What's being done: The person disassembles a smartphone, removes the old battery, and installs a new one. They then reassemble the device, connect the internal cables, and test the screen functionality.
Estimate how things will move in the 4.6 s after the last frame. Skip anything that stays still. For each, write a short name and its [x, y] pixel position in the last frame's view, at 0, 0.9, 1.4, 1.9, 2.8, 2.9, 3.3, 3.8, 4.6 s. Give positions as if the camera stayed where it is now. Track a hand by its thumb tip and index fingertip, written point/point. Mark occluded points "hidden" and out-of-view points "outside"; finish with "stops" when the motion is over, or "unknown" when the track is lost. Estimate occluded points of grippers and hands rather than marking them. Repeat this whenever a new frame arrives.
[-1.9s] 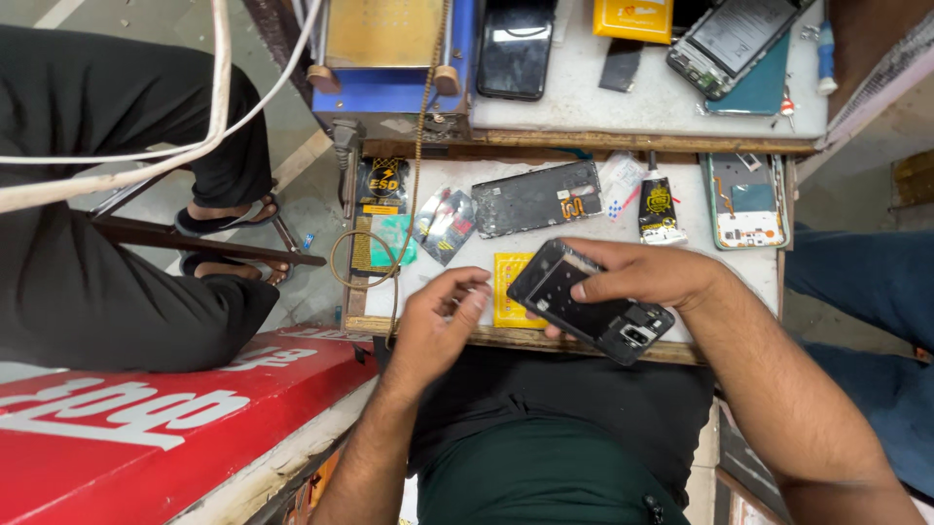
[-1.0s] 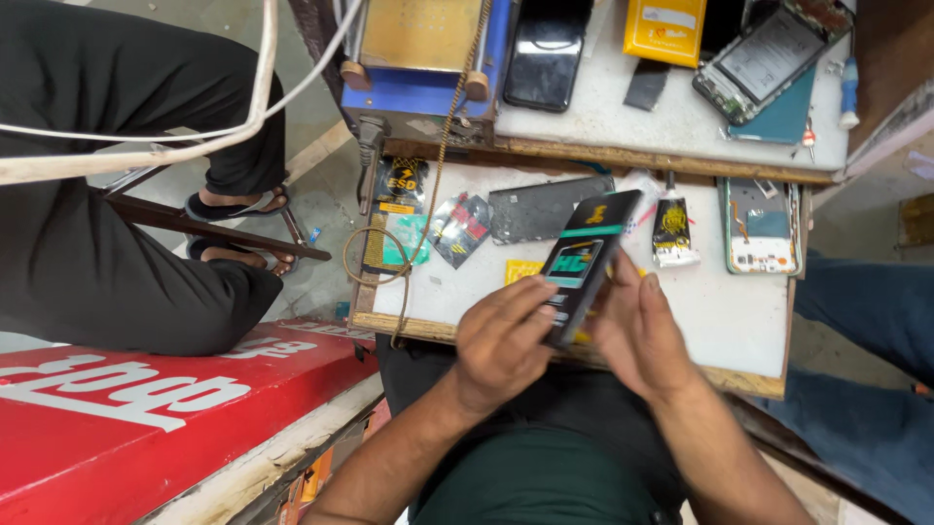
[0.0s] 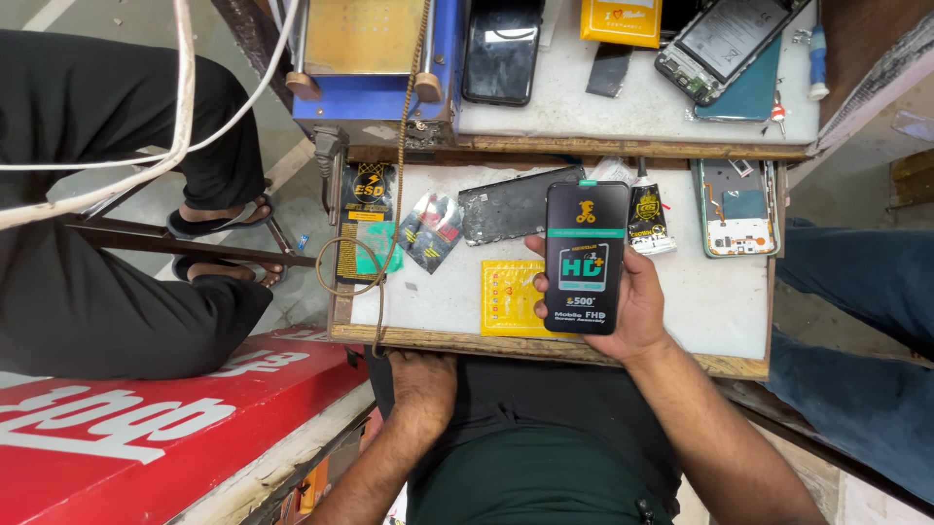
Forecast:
black smartphone with open back: [585, 257] [591, 265] [595, 268] [583, 250] [566, 250] stops
brown braided charging cable: [398, 211] [402, 222] [425, 229] [416, 227] stops
left hand: [440, 378]/[441, 352] [412, 384]/[403, 364] [553, 394]/[556, 377] [547, 351]/[555, 333] [544, 335]/[536, 295] [550, 330]/[538, 292] [550, 328]/[537, 296] [550, 330]/[541, 297] [527, 322]/[538, 313]
right hand: [628, 241]/[557, 222] [641, 251]/[565, 232] [591, 311]/[565, 239] [646, 241]/[558, 214] [630, 257]/[533, 228] [633, 259]/[530, 230] [631, 263]/[532, 233] [633, 268]/[533, 235] [633, 257]/[530, 237]

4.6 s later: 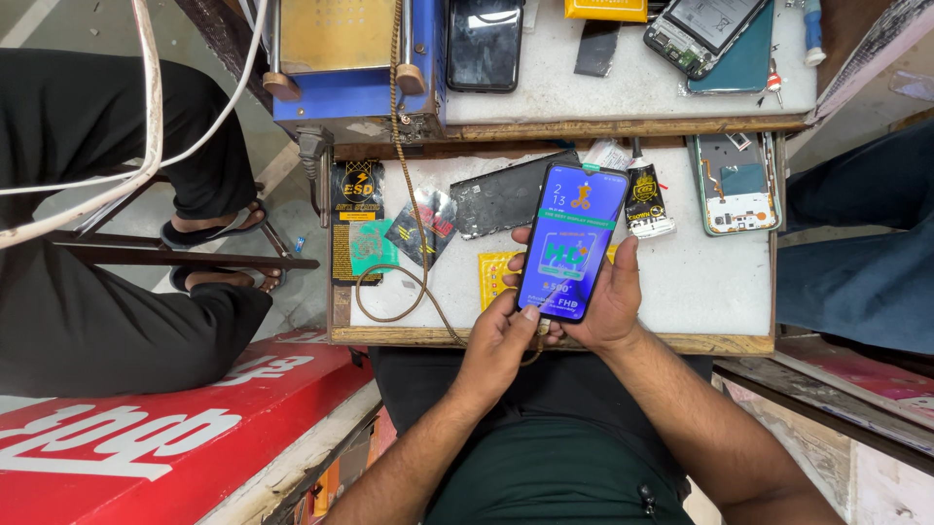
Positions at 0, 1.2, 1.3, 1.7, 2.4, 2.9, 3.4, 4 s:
black smartphone with open back: [572, 242] [553, 289] [555, 283] [557, 273] [553, 288] stops
black phone back cover: [506, 197] [506, 197] [506, 197] [506, 197] [547, 185] [573, 184] [591, 166] [589, 174]
brown braided charging cable: [417, 214] [334, 180] stops
left hand: [537, 310]/[547, 300] [522, 331]/[527, 298] [527, 327]/[530, 295] [525, 326]/[525, 277] [530, 243]/[512, 181] [514, 227]/[517, 227] [506, 217]/[516, 196] [525, 212]/[536, 214]
right hand: [642, 238]/[535, 224] [599, 331]/[618, 266] [596, 321]/[613, 259] [604, 322]/[620, 260] [614, 287]/[609, 255] [566, 208]/[559, 207] [589, 186]/[581, 185] [580, 199]/[576, 199]

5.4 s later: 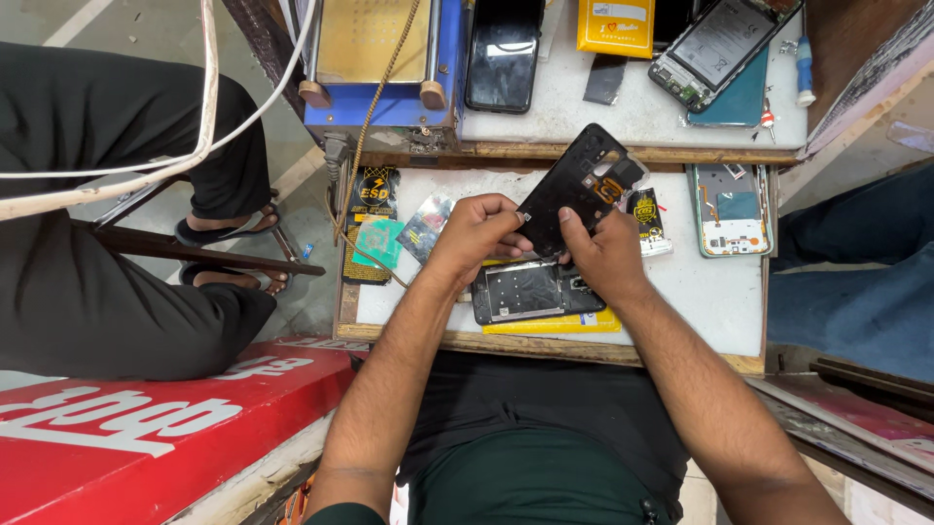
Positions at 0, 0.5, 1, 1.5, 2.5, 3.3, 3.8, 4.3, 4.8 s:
black phone back cover: [579, 193] [577, 192] [575, 193] [574, 189] [575, 172] [575, 185] [601, 175] [604, 177] [587, 190]
left hand: [517, 218]/[522, 222] [514, 221]/[523, 223] [516, 219]/[526, 222] [513, 223]/[528, 219] [511, 204]/[528, 199] [511, 218]/[529, 211] [520, 210]/[512, 199] [514, 202]/[509, 206] [518, 216]/[510, 199]
right hand: [562, 212]/[560, 225] [560, 213]/[559, 227] [561, 214]/[560, 224] [562, 210]/[558, 222] [562, 189]/[561, 199] [568, 204]/[566, 201] [591, 192]/[581, 188] [593, 192]/[583, 196] [579, 207]/[569, 209]

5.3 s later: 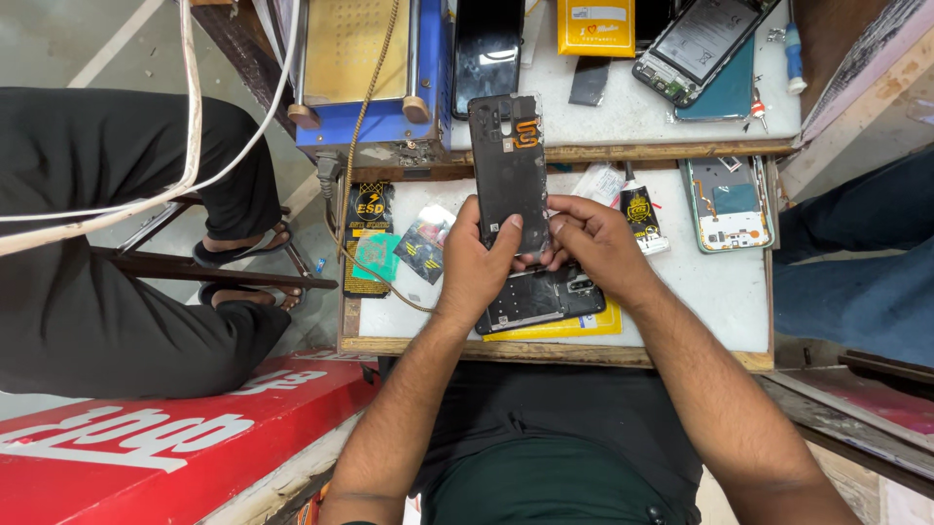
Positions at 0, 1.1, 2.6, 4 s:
black phone back cover: [509, 175] [520, 187] [515, 189] [552, 208]
left hand: [519, 218]/[513, 214] [541, 234]/[535, 212] [537, 232]/[530, 212] [517, 249]/[513, 231]
right hand: [556, 225]/[541, 206] [564, 230]/[549, 212] [560, 229]/[547, 211] [544, 237]/[545, 226]

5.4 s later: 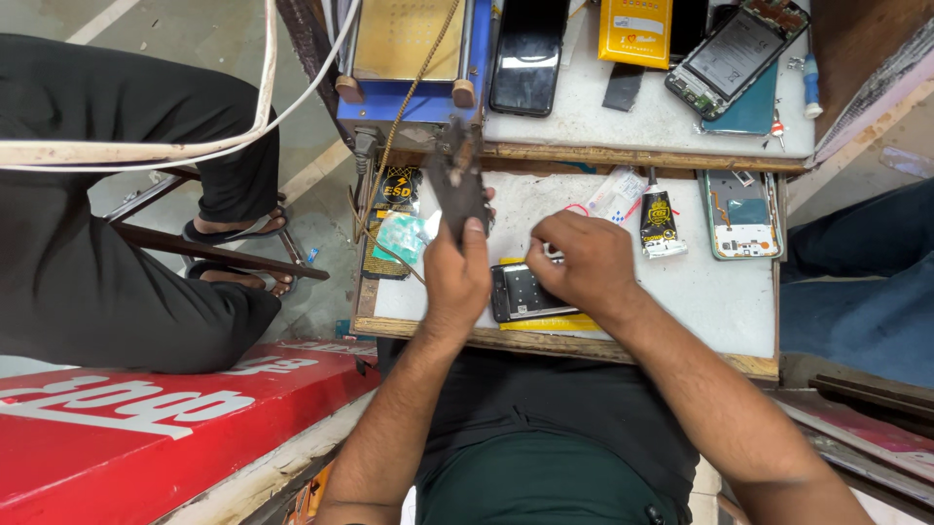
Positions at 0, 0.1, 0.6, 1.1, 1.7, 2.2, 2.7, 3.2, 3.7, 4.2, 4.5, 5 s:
black phone back cover: [460, 182] [429, 183] [493, 201] [435, 204] [505, 225] [438, 221] [435, 213] [490, 212] [484, 225] [538, 236] [532, 227] [492, 215]
left hand: [477, 221]/[483, 193] [458, 217]/[469, 190] [504, 240]/[510, 203] [408, 236]/[482, 202] [495, 292]/[513, 218] [414, 261]/[480, 210] [403, 242]/[471, 201] [477, 270]/[497, 209] [442, 244]/[525, 226] [532, 283]/[525, 215] [509, 274]/[510, 212] [464, 246]/[516, 221]
right hand: [536, 238]/[540, 238] [547, 228]/[551, 231] [519, 236]/[519, 222] [527, 249]/[527, 242] [519, 256]/[523, 246] [573, 210]/[572, 205] [529, 235]/[528, 213] [518, 237]/[518, 223] [542, 207]/[538, 192] [548, 213]/[552, 200] [554, 214]/[559, 209] [543, 209]/[542, 195]

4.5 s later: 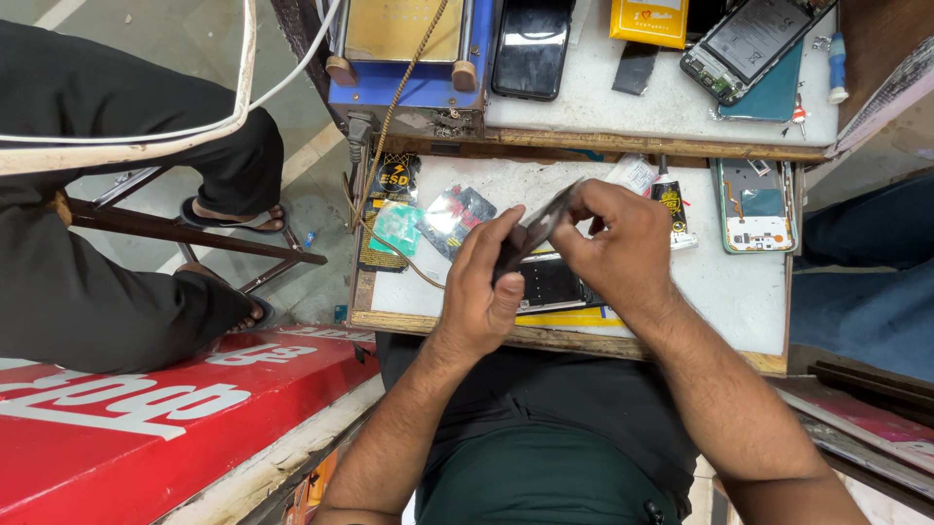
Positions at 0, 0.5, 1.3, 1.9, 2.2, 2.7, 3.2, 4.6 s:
black phone back cover: [537, 227] [494, 214] [490, 205] [534, 222] [526, 217] [516, 211] [517, 201] [592, 282]
left hand: [512, 280]/[514, 210] [464, 249]/[520, 219] [463, 258]/[510, 216] [520, 278]/[522, 209] [511, 270]/[510, 204] [485, 255]/[527, 221] [491, 259]/[512, 212] [553, 225]/[562, 207]
right hand: [561, 213]/[567, 208] [550, 208]/[549, 193] [584, 170]/[584, 174] [544, 209]/[545, 193] [553, 206]/[551, 195] [543, 211]/[544, 199] [568, 195]/[569, 196] [586, 281]/[555, 273]

